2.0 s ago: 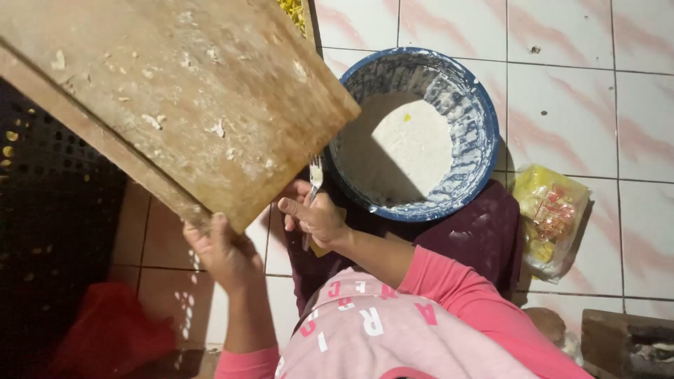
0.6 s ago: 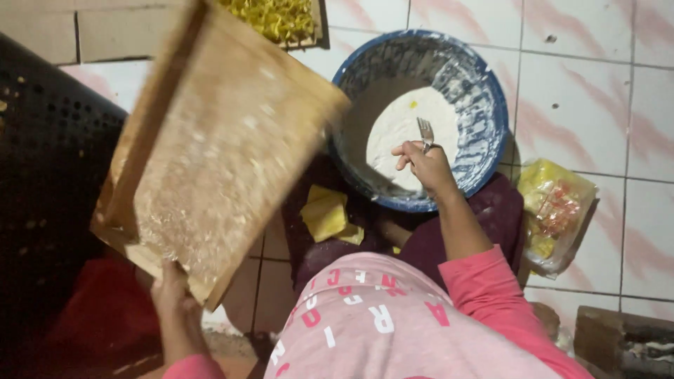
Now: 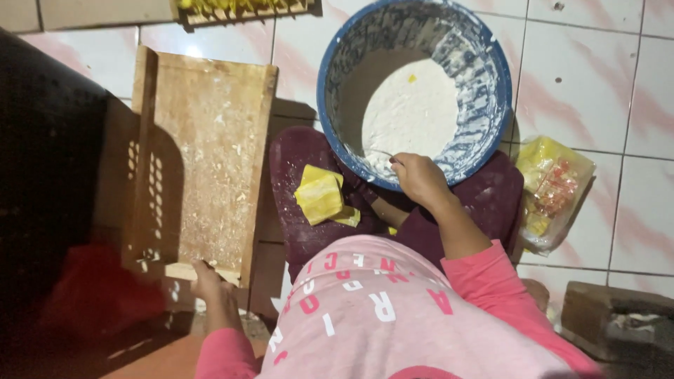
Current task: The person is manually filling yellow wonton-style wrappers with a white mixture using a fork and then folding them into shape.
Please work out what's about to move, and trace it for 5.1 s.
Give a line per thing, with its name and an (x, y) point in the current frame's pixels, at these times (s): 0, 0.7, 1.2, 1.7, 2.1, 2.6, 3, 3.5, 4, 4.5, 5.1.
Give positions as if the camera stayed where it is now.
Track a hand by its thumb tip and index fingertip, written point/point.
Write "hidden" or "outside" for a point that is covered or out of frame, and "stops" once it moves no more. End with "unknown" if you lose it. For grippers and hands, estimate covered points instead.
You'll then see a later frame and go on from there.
metal fork: (391, 158) (387, 160) (383, 166) (409, 146) (398, 156) (399, 164) (387, 155) (392, 146) (407, 163) (378, 168) (365, 189)
yellow wonton wrapper: (319, 199) (319, 199) (321, 190) (303, 181) (328, 172) (323, 172) (328, 163) (317, 160) (325, 169) (348, 187) (348, 178)
left hand: (195, 259)/(197, 274) (214, 245)/(179, 248) (332, 209)/(330, 201) (290, 184)/(290, 183) (324, 168)/(329, 165) (315, 172)/(320, 159) (305, 164)/(318, 166) (292, 159)/(304, 159) (303, 162)/(317, 160) (326, 168)/(339, 177) (323, 165)/(349, 162)
right hand: (394, 165)/(391, 165) (392, 170)/(392, 170) (386, 173)/(389, 178) (416, 157)/(408, 153) (409, 161)/(407, 164) (404, 169)/(401, 171) (395, 164)/(388, 156) (405, 154)/(392, 151) (419, 163)/(414, 167) (383, 172)/(378, 167) (361, 181)/(358, 181)

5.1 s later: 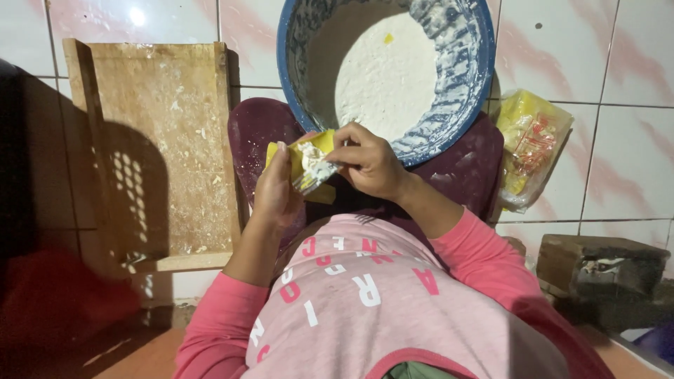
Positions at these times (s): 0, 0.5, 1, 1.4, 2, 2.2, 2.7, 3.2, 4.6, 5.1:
metal fork: (332, 168) (330, 170) (338, 167) (335, 176) (351, 150) (349, 147) (321, 152) (304, 171) (368, 119) (351, 126)
yellow wonton wrapper: (313, 157) (313, 162) (313, 168) (315, 171) (319, 169) (322, 169) (317, 163) (286, 183) (216, 240) (216, 240)
left hand: (283, 144)/(313, 137) (307, 154)/(325, 149) (315, 171)/(321, 154) (321, 173)/(321, 162) (308, 172)/(313, 160) (314, 171)/(316, 158) (313, 171)/(310, 154) (291, 189)/(283, 170) (305, 185)/(304, 180) (309, 180)/(307, 176)
right hand: (327, 160)/(324, 160) (321, 162)/(315, 163) (325, 162)/(313, 160) (326, 165)/(311, 168) (336, 160)/(336, 159) (334, 158)/(339, 167) (319, 166)/(319, 153) (310, 175)/(302, 165) (376, 126)/(370, 120) (358, 134)/(353, 127)

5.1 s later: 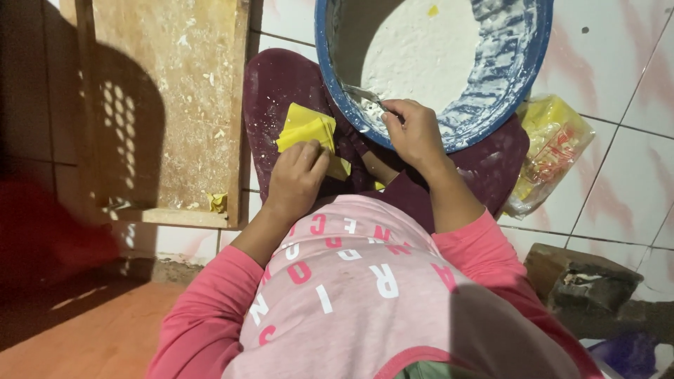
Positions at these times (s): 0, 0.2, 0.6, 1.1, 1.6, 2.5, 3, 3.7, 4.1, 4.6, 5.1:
metal fork: (380, 103) (377, 108) (339, 132) (336, 132) (333, 137) (325, 143) (334, 143) (326, 148) (343, 128) (331, 130) (325, 145)
yellow wonton wrapper: (305, 134) (305, 134) (308, 151) (284, 147) (313, 159) (312, 158) (307, 159) (308, 157) (294, 152) (289, 150) (313, 158)
left hand: (328, 155)/(327, 150) (324, 155)/(323, 149) (304, 148)/(303, 150) (271, 144)/(273, 147) (317, 161)/(305, 152) (308, 162)/(307, 158) (300, 163)/(299, 160) (304, 160)/(303, 158) (283, 157)/(284, 156) (284, 159)/(281, 156) (307, 161)/(309, 159)
right hand: (386, 114)/(382, 105) (371, 122)/(373, 114) (333, 143)/(335, 141) (327, 149)/(332, 148) (318, 152)/(323, 151) (314, 154)/(318, 162) (322, 155)/(326, 155) (314, 168)/(322, 160) (336, 143)/(343, 143) (323, 149)/(325, 143) (313, 164)/(319, 158)

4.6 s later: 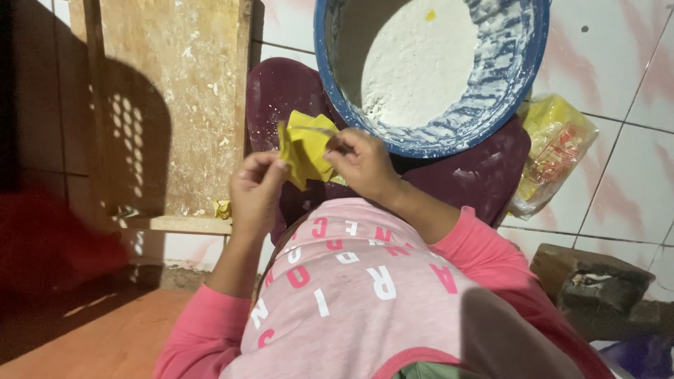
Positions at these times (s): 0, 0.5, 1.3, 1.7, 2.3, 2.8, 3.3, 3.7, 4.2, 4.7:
metal fork: (333, 135) (327, 150) (354, 116) (336, 128) (337, 142) (333, 150) (373, 117) (346, 119) (410, 108) (395, 103)
yellow wonton wrapper: (292, 156) (316, 163) (279, 156) (309, 164) (312, 169) (317, 162) (283, 154) (275, 154) (282, 148) (292, 138)
yellow wonton wrapper: hidden hidden hidden hidden hidden hidden (342, 145) (322, 148) (331, 148) (331, 148)
left hand: (287, 164)/(284, 162) (310, 166)/(312, 164) (265, 159)/(265, 163) (287, 162)/(291, 162) (292, 164)/(290, 158) (318, 167)/(314, 160) (261, 152)/(266, 151) (273, 152)/(268, 142) (258, 142)/(270, 141) (269, 131)/(280, 127)
right hand: (325, 154)/(327, 148) (315, 169)/(322, 163) (345, 134)/(343, 125) (324, 154)/(327, 142) (323, 159)/(323, 157) (314, 164)/(319, 167) (358, 124)/(357, 130) (332, 134)/(334, 135) (419, 117)/(408, 112) (406, 105)/(402, 112)

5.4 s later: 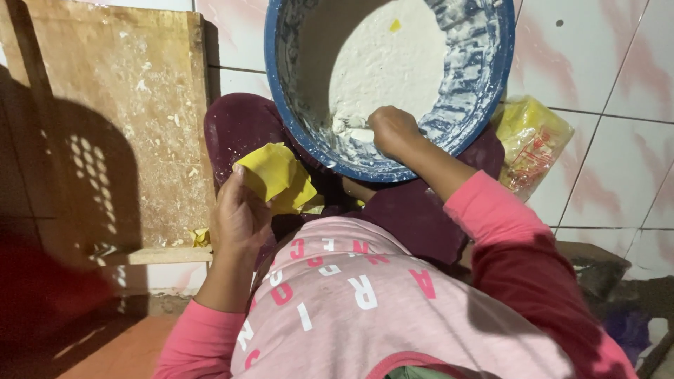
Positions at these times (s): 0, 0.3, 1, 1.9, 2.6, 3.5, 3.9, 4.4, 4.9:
metal fork: (369, 126) (364, 135) (323, 148) (301, 180) (312, 199) (314, 192) (314, 195) (285, 199) (313, 149)
yellow wonton wrapper: (265, 172) (270, 169) (289, 151) (277, 173) (284, 218) (286, 224) (293, 222) (281, 227) (144, 234)
left hand: (239, 168)/(254, 165) (242, 166)/(258, 162) (265, 146)/(284, 140) (262, 167)/(291, 179) (289, 197)/(294, 169) (280, 205)/(285, 191) (291, 208)/(288, 192) (297, 219)/(291, 198) (160, 225)/(149, 228)
right hand: (382, 133)/(378, 136) (366, 137)/(363, 134) (331, 158)/(321, 144) (303, 171)/(287, 173) (285, 204)/(286, 198) (303, 206)/(303, 207) (295, 221)/(302, 205) (298, 208)/(290, 212) (317, 156)/(317, 152)

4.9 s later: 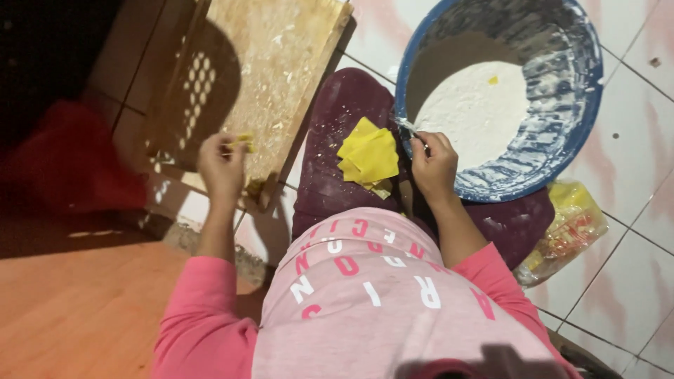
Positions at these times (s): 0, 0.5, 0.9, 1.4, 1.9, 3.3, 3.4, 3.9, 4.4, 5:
metal fork: (414, 131) (411, 128) (413, 131) (464, 148) (447, 149) (431, 164) (431, 168) (437, 171) (423, 178) (442, 162)
yellow wonton wrapper: (240, 142) (231, 176) (237, 178) (246, 180) stops
yellow wonton wrapper: (374, 154) (374, 154) (374, 154) (374, 154) (386, 146) (415, 156) (400, 172) (407, 175) (402, 182) (411, 174)
left hand: (247, 146)/(238, 143) (230, 181)/(222, 184) (258, 165)/(248, 154) (332, 161)/(336, 155) (392, 168)/(388, 171) (395, 138)/(413, 145) (394, 146)/(408, 146) (402, 170)/(409, 160) (397, 182)/(394, 162) (400, 169)/(400, 157)
right hand: (415, 138)/(416, 135) (413, 134)/(411, 135) (413, 133)/(411, 134) (466, 157)/(464, 150) (454, 156)/(450, 156) (433, 156)/(430, 154) (435, 160)/(425, 155) (426, 167)/(424, 166) (419, 172)/(414, 169) (429, 165)/(428, 172)

